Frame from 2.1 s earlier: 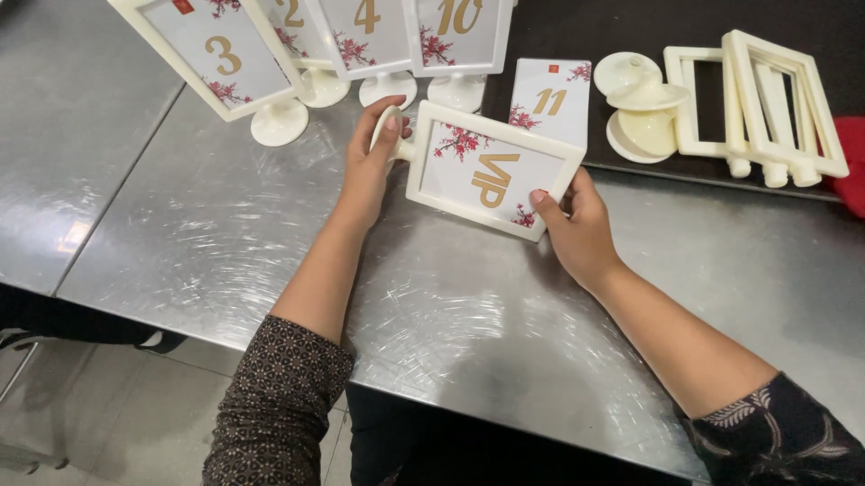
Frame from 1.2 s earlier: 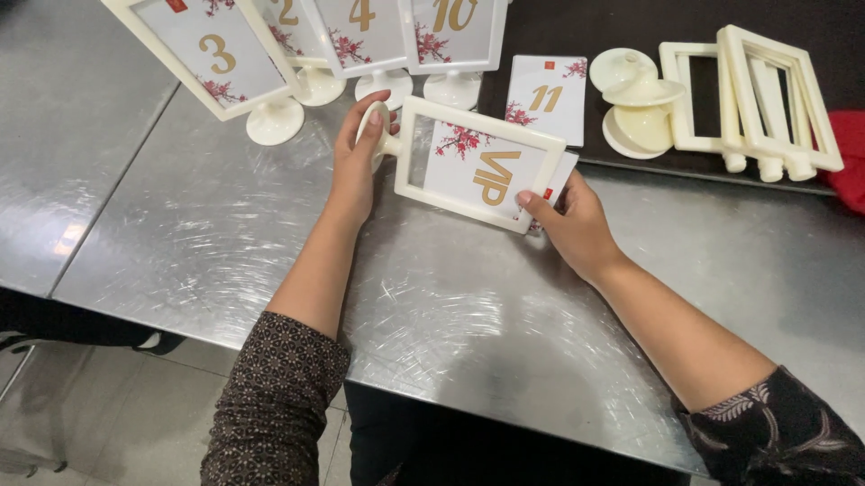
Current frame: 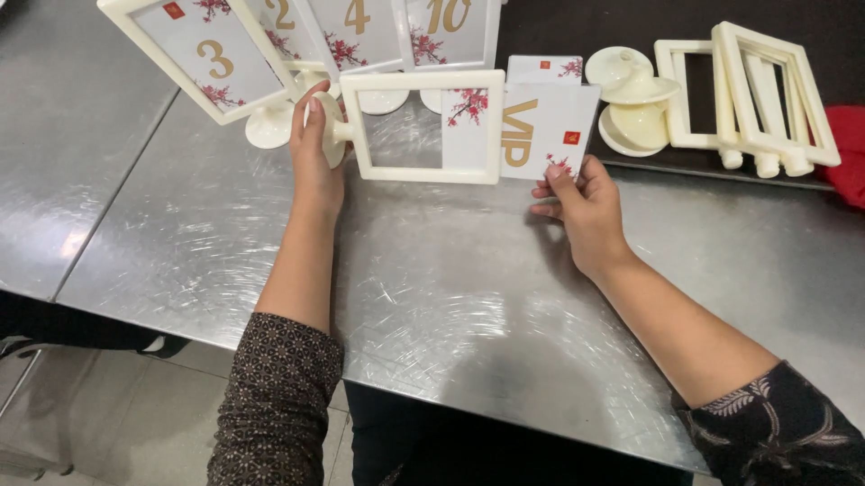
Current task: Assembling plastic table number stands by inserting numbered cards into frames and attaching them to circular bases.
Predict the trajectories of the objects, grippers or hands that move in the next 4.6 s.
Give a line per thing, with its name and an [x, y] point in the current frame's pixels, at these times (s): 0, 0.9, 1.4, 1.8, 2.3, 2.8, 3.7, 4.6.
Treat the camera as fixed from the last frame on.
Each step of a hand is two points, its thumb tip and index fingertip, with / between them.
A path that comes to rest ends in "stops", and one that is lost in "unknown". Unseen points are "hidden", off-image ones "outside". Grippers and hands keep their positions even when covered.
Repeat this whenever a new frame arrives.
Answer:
VIP card with pink blossoms: [519, 131] [567, 116] [618, 102] [615, 74] [556, 72] [546, 97] stops
cream rectangular plastic frame: [424, 127] [440, 121] [422, 103] [393, 75] [385, 76] [389, 80] [405, 90] [416, 102]
cream round stand base: [328, 130] [343, 133] [328, 132] [312, 132] [306, 132] [309, 133] [320, 132] [326, 131]
left hand: [316, 98]/[330, 85] [328, 102]/[341, 88] [308, 100]/[322, 89] [277, 100]/[299, 91] [271, 101]/[290, 93] [274, 100]/[293, 92] [292, 98]/[306, 90] [305, 97]/[315, 85]
right hand: [552, 169]/[552, 164] [567, 162]/[563, 167] [588, 155]/[593, 142] [623, 118]/[636, 111] [597, 75]/[599, 65] [594, 101]/[589, 97] [476, 139]/[496, 118] [525, 95]/[501, 89]

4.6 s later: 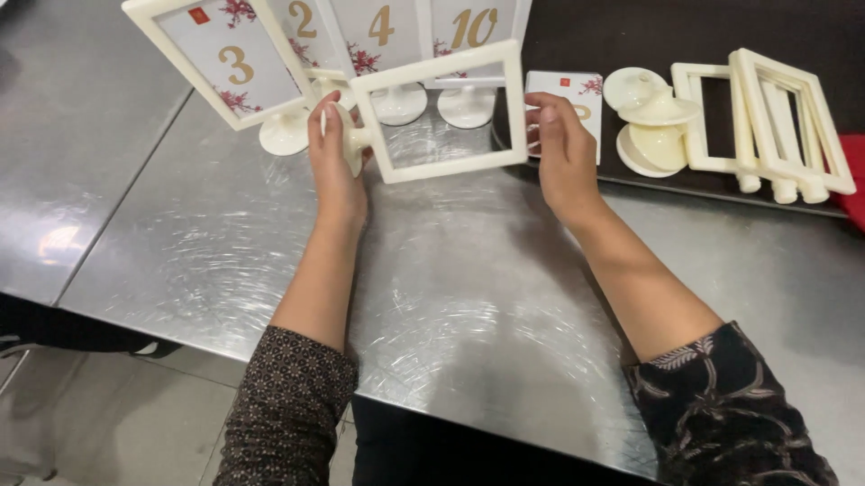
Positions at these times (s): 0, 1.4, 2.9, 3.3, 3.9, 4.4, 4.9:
cream rectangular plastic frame: [442, 113] [475, 171] [531, 229] [542, 196] [531, 197] [576, 202] [585, 256]
cream round stand base: [347, 139] [375, 144] [433, 172] [431, 166] [412, 159] [455, 195] [494, 256]
left hand: [330, 104]/[338, 92] [355, 120]/[376, 102] [425, 137]/[456, 130] [416, 134]/[444, 124] [377, 120]/[423, 113] [456, 157]/[482, 159] [511, 216]/[517, 218]
right hand: [554, 111]/[527, 103] [517, 219]/[538, 173] [606, 234]/[586, 226] [640, 197]/[639, 159] [597, 228]/[590, 246] [630, 198]/[625, 216] [625, 200]/[634, 177]

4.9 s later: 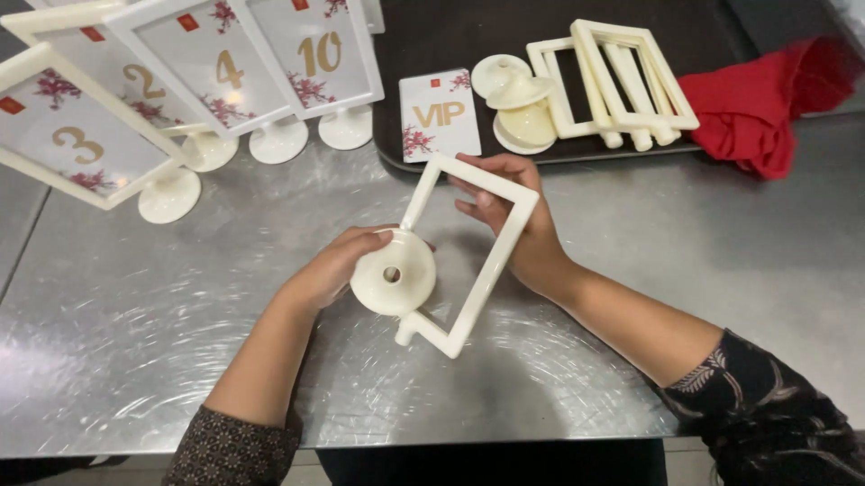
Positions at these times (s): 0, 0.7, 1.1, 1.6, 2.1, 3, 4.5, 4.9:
cream rectangular plastic frame: [464, 254] [478, 128] [686, 46] [623, 81] stops
cream round stand base: [392, 273] [371, 227] [359, 218] [363, 221] [424, 228] [467, 53] [489, 76] [489, 76]
left hand: [393, 233]/[408, 230] [343, 194]/[386, 184] [330, 188]/[358, 183] [339, 196]/[360, 185] [405, 238]/[406, 196] [407, 230]/[411, 201] [76, 209]/[46, 221] [125, 190]/[40, 191]
right hand: [481, 194]/[487, 170] [511, 177]/[485, 192] [657, 73]/[662, 87] [608, 101]/[627, 85] [431, 273]/[413, 217] [438, 82]/[447, 36] [362, 149]/[358, 82] [348, 279]/[328, 252]

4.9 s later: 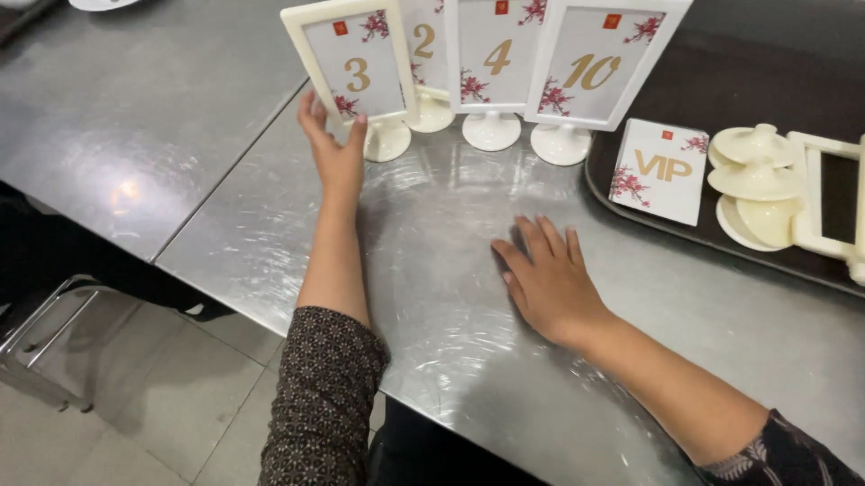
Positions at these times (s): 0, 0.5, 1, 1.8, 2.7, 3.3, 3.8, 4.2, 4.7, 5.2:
cream frame with number 3 card: [354, 70] [344, 76] [393, 105] [598, 260] [661, 242] [641, 243] [635, 242] [647, 247] [642, 262] [627, 255]
cream round stand base: [384, 139] [372, 148] [397, 184] [481, 213] [550, 210] [532, 204] [528, 200] [532, 205] [537, 204] [523, 201]
left hand: [360, 115]/[307, 91] [321, 116]/[321, 106] [345, 113]/[357, 117] [591, 216]/[580, 196] [595, 278]/[603, 189] [554, 211]/[554, 158] [542, 204]/[548, 156] [546, 225]/[552, 164] [529, 199]/[546, 158] [511, 174]/[538, 163]
right hand: [510, 277]/[499, 243] [503, 283]/[490, 255] [519, 343]/[507, 309] [701, 259]/[669, 245] [746, 238]/[738, 223] [679, 246]/[702, 230] [676, 247]/[694, 230] [704, 246]/[704, 226] [720, 243]/[677, 234] [660, 259]/[668, 257]

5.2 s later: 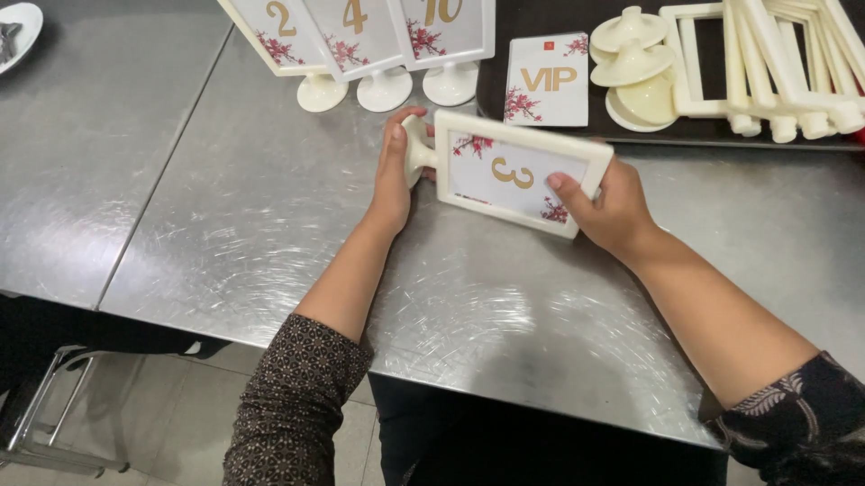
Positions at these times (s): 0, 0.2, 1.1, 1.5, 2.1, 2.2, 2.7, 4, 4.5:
cream frame with number 3 card: [519, 174] [516, 177] [534, 153] [515, 162] [491, 151] [493, 162] [499, 155] [494, 150] [489, 172]
cream round stand base: [415, 151] [413, 150] [398, 162] [395, 159] [382, 142] [387, 143] [383, 143] [394, 138] [430, 157]
left hand: [390, 128]/[421, 110] [391, 123]/[423, 109] [405, 197]/[397, 121] [395, 179]/[395, 108] [358, 120]/[381, 96] [359, 121]/[386, 96] [357, 123]/[382, 95] [348, 108]/[383, 108] [398, 120]/[432, 130]
right hand: [550, 169]/[563, 166] [547, 182]/[564, 169] [633, 142]/[580, 124] [591, 159]/[591, 122] [561, 166]/[568, 151] [557, 167]/[559, 170] [605, 149]/[596, 120] [526, 186]/[528, 173] [525, 190]/[564, 121]

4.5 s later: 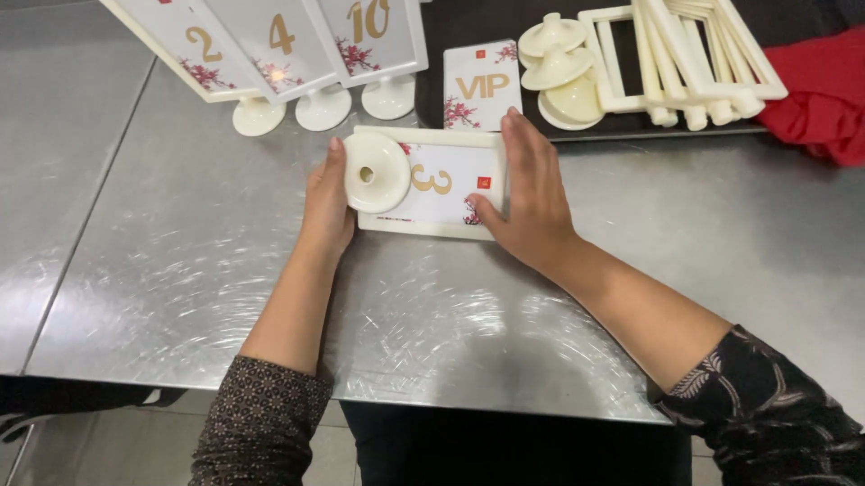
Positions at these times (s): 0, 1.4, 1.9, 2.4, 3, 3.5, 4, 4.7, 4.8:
cream frame with number 3 card: [432, 182] [435, 171] [435, 172] [435, 172] [376, 149] [362, 144] stops
cream round stand base: [374, 173] [532, 56] [547, 50] [552, 41] [555, 36] [563, 38] stops
left hand: [336, 139]/[373, 145] [378, 160]/[355, 131] [380, 161]/[373, 143] [379, 158]/[373, 141] [319, 140]/[308, 125] [305, 138]/[294, 125] stops
right hand: [469, 196]/[496, 127] [550, 39]/[557, 29] [495, 89]/[497, 63] [520, 67]/[538, 24] [531, 58]/[548, 24] [501, 82]/[505, 43] [471, 115]/[486, 77] stops

